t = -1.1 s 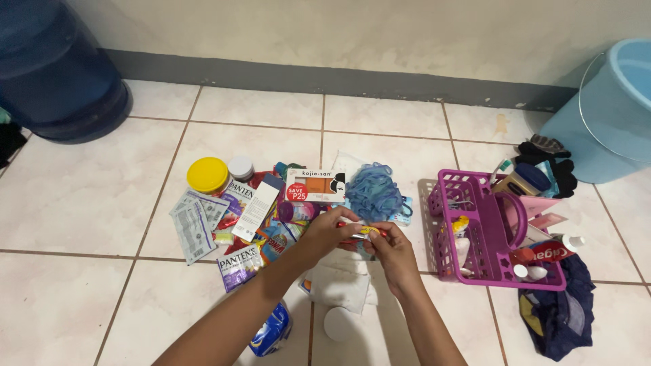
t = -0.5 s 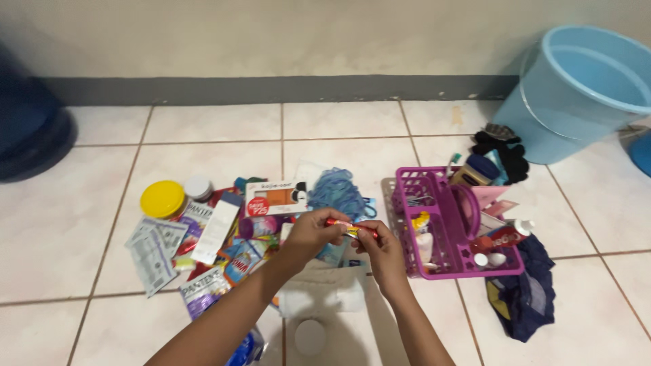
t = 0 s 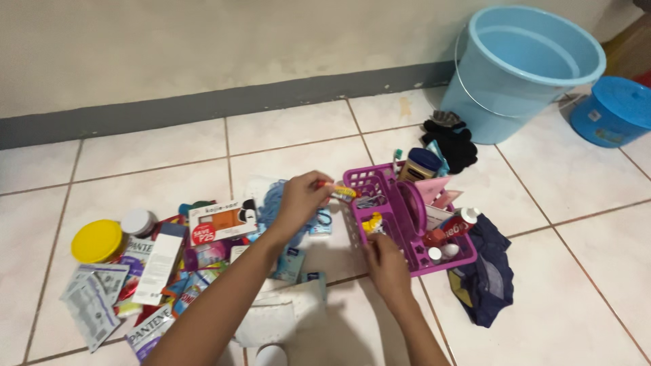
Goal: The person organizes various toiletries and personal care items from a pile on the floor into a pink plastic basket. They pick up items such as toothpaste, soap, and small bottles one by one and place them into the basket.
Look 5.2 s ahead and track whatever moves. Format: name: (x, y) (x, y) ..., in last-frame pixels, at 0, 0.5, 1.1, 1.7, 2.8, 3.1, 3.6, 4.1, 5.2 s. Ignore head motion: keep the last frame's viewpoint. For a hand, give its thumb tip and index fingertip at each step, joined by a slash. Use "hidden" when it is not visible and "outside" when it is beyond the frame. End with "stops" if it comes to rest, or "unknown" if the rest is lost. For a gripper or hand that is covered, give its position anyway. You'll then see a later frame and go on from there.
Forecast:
small red and yellow tube: (340, 190) hidden hidden hidden (363, 188) stops
blue mesh bath sponge: (277, 206) (277, 206) (277, 206) (277, 206) (271, 199) (271, 253) (307, 237) (386, 238) (394, 241)
left hand: (331, 188)/(332, 186) (372, 187)/(370, 186) (371, 190)/(371, 190) (378, 192)/(372, 175) (262, 199)/(263, 176) (261, 249)/(255, 231) (242, 237)/(246, 220) (257, 236)/(258, 221) (385, 267)/(394, 234)
right hand: (366, 244)/(370, 235) (361, 245)/(368, 226) (360, 243)/(368, 230) (360, 244)/(369, 229) (336, 243)/(345, 219) (256, 286)/(280, 222) (321, 259)/(328, 230) (392, 254)/(410, 227) (394, 267)/(408, 235)

